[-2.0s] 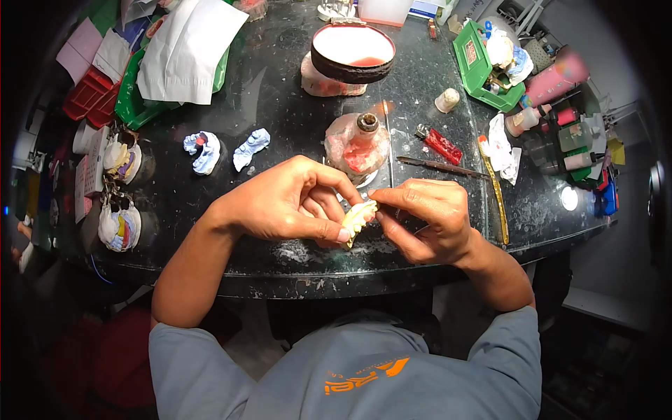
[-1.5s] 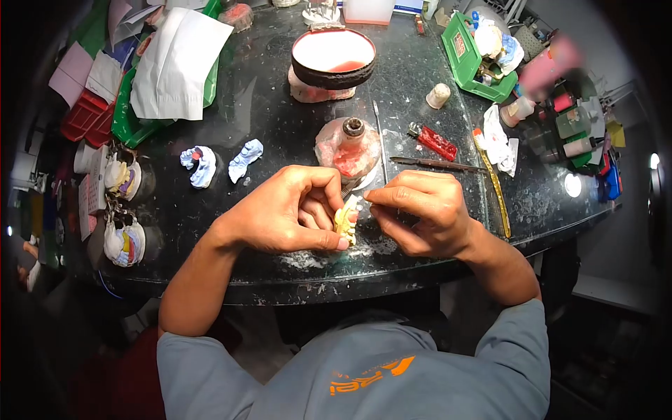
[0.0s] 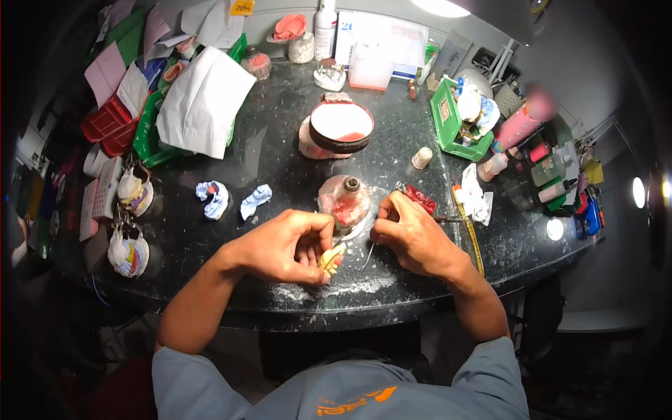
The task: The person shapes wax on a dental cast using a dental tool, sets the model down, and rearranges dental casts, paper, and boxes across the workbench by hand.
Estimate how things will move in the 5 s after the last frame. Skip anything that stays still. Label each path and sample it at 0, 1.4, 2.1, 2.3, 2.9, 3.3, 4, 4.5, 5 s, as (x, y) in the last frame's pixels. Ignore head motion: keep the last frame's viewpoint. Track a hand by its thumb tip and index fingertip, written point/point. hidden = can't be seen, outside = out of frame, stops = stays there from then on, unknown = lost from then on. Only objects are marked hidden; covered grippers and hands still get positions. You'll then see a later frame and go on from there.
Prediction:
yellow dental cast: (332, 259) (316, 222) (319, 225) (320, 224) (319, 234) (319, 235) (320, 233) (313, 213) (317, 208)
thin double-ended metal wax carver: (377, 235) (424, 219) (410, 228) (413, 225) (432, 109) (428, 108) (431, 107) (417, 171) (415, 174)
left hand: (324, 278)/(321, 256) (316, 244)/(301, 220) (312, 242)/(312, 222) (313, 244)/(315, 223) (308, 247)/(306, 229) (308, 249)/(304, 231) (310, 248)/(304, 229) (316, 229)/(301, 213) (321, 229)/(305, 212)
right hand: (387, 235)/(383, 235) (407, 216)/(415, 220) (398, 223)/(395, 208) (400, 223)/(402, 205) (402, 107)/(406, 114) (397, 103)/(405, 115) (410, 94)/(414, 114) (412, 157)/(409, 172) (415, 160)/(410, 176)

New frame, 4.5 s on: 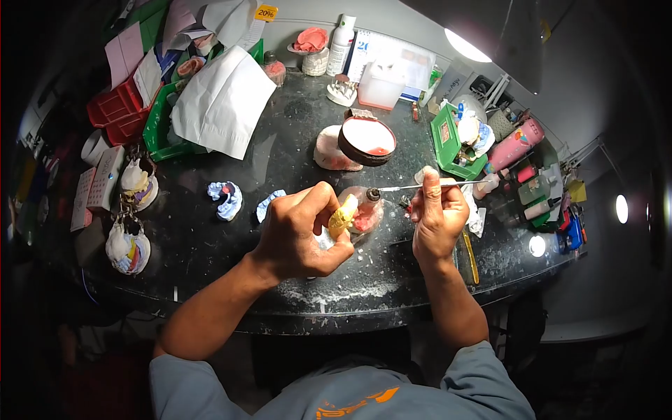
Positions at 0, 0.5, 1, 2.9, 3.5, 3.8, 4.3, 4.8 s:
thin double-ended metal wax carver: (433, 186) (432, 188) (434, 194) (428, 210) (440, 196) (435, 200) (426, 208) (426, 207)
right hand: (429, 173)/(424, 187) (432, 176)/(425, 190) (432, 183)/(426, 195) (423, 205)/(421, 209) (429, 185)/(424, 197) (426, 192)/(424, 200) (420, 204)/(417, 207) (420, 204)/(417, 207)

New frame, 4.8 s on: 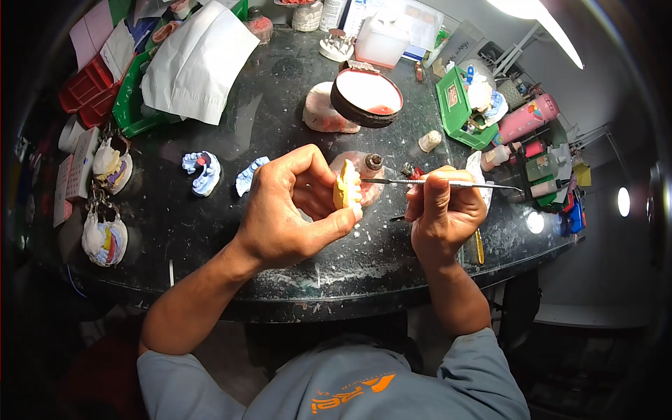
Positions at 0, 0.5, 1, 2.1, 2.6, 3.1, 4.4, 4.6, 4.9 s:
thin double-ended metal wax carver: (441, 183) (441, 184) (444, 184) (453, 169) (444, 184) hidden (454, 174) (447, 183) (453, 179)
right hand: (435, 179)/(429, 181) (434, 179)/(430, 182) (437, 177)/(432, 183) (446, 159)/(439, 168) (435, 180)/(431, 181) unknown

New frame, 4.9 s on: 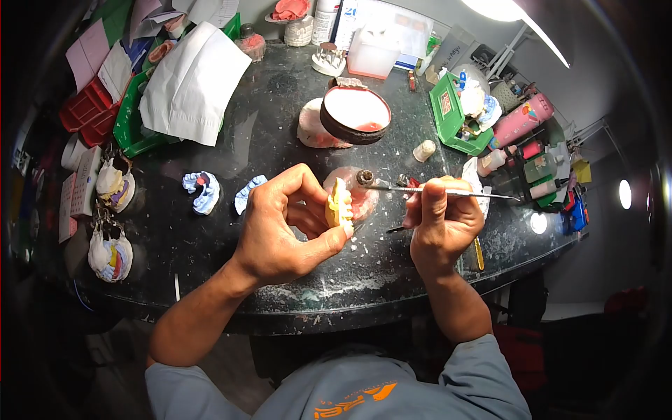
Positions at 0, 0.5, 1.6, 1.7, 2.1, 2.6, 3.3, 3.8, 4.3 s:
yellow dental cast: (339, 206) (339, 205) (341, 207) (341, 207) (341, 207) (341, 207) (340, 205) (329, 193) (327, 192)
thin double-ended metal wax carver: (442, 191) (445, 183) (433, 200) (433, 200) (434, 201) (433, 202) (444, 202) (406, 216) (397, 228)
left hand: (346, 232)/(323, 207) (345, 232)/(325, 209) (348, 234)/(328, 210) (349, 234)/(328, 210) (349, 234)/(328, 210) (347, 233)/(326, 209) (344, 228)/(325, 203) (337, 216)/(313, 195) (337, 219)/(312, 197)
right hand: (431, 186)/(428, 189) (435, 173)/(430, 181) (422, 198)/(420, 196) unknown

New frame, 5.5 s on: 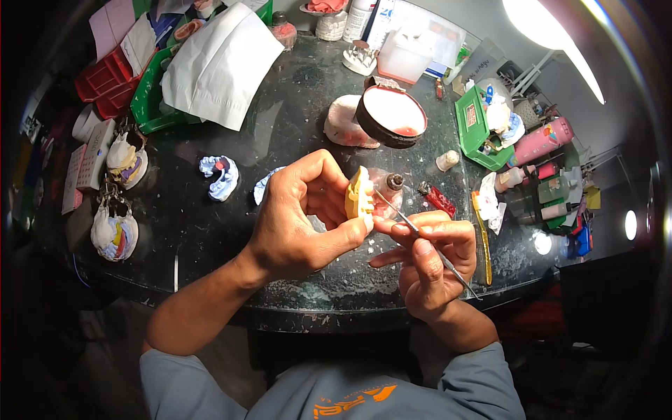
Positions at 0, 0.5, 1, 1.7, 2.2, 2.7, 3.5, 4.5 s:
thin double-ended metal wax carver: (426, 243) (427, 244) (428, 244) (430, 243) (450, 228) (453, 235) (451, 243) (414, 257)

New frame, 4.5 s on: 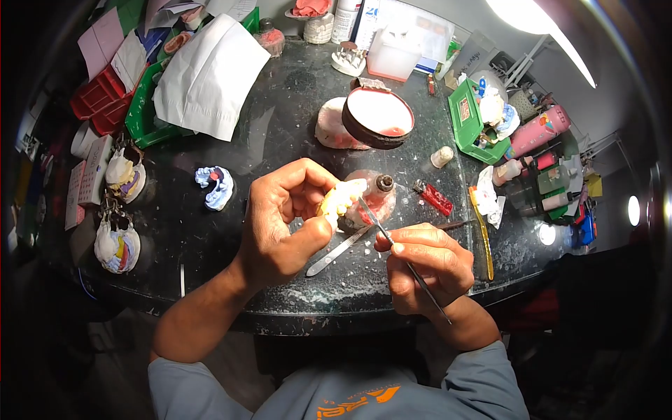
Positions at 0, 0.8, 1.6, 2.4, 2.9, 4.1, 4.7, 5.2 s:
thin double-ended metal wax carver: (404, 258) (407, 260) (404, 260) (408, 263) (424, 265) (467, 219) (458, 218) (451, 212)
left hand: (330, 218)/(337, 192) (330, 219)/(340, 191) (334, 219)/(338, 191) (337, 221)/(336, 192) (318, 218)/(334, 193) (339, 222)/(334, 182) (338, 224)/(326, 184) (337, 212)/(323, 178)
right hand: (388, 253)/(396, 243) (391, 256)/(398, 246) (388, 254)/(395, 244) (392, 263)/(399, 249) (410, 257)/(416, 245) (458, 200)/(459, 190) (447, 197)/(447, 191) (441, 192)/(443, 187)

